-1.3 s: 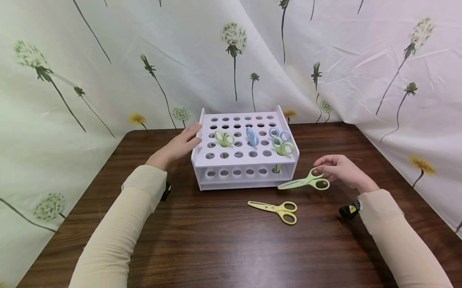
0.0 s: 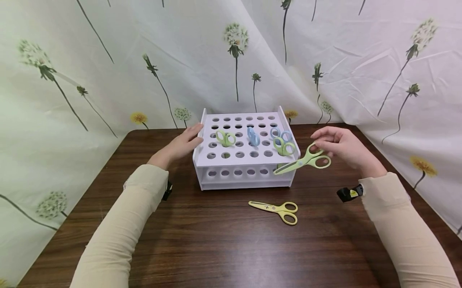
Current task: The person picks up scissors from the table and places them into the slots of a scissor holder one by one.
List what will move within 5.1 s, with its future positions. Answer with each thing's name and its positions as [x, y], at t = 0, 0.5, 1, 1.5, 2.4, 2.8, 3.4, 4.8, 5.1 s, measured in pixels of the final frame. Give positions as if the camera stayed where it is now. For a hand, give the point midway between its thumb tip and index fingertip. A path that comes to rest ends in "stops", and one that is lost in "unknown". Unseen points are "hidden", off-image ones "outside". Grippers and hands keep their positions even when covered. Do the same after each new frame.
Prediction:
light green scissors: [304, 162] [300, 151] [296, 145] [293, 137] [275, 135] [269, 136] [262, 138] [257, 150] [256, 151]
right hand: [304, 143] [300, 132] [296, 122] [291, 113] [269, 110] [260, 112] [251, 115] [244, 138] [245, 139]

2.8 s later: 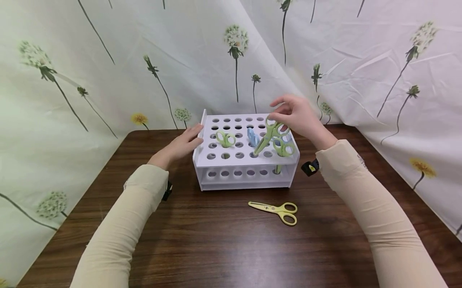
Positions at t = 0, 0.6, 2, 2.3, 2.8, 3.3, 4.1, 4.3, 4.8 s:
light green scissors: [269, 137] [262, 139] [257, 151] stops
right hand: [260, 113] [251, 116] [244, 139] [245, 140] [250, 137] [260, 141] [274, 152] [277, 158] [282, 172]

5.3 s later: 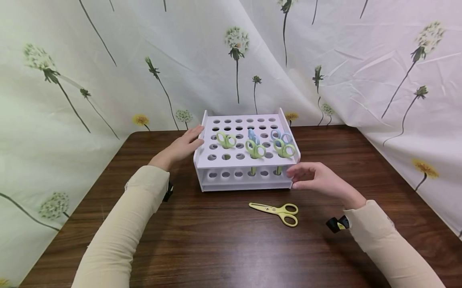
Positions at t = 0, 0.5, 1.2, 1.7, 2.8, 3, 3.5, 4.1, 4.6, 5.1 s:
yellow scissors: [276, 211] [276, 211] [276, 211] [276, 211] [277, 210] [277, 208] [274, 200] [269, 179] [268, 169] [264, 156]
right hand: [280, 181] [278, 188] [276, 195] [276, 201] [278, 204] [278, 203] [274, 194] [268, 169] [265, 157] [260, 142]

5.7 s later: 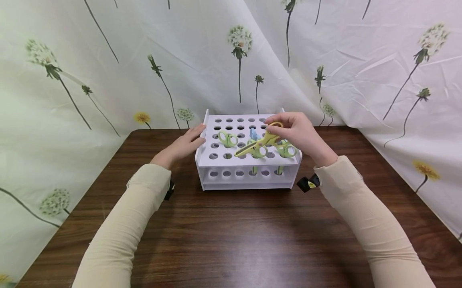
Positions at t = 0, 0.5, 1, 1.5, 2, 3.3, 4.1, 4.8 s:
yellow scissors: [261, 142] [256, 141] [251, 138] [246, 137] [239, 140] [229, 149] [228, 152] [227, 153]
right hand: [256, 127] [249, 121] [243, 117] [238, 115] [229, 119] [213, 137] [210, 142] [209, 144]

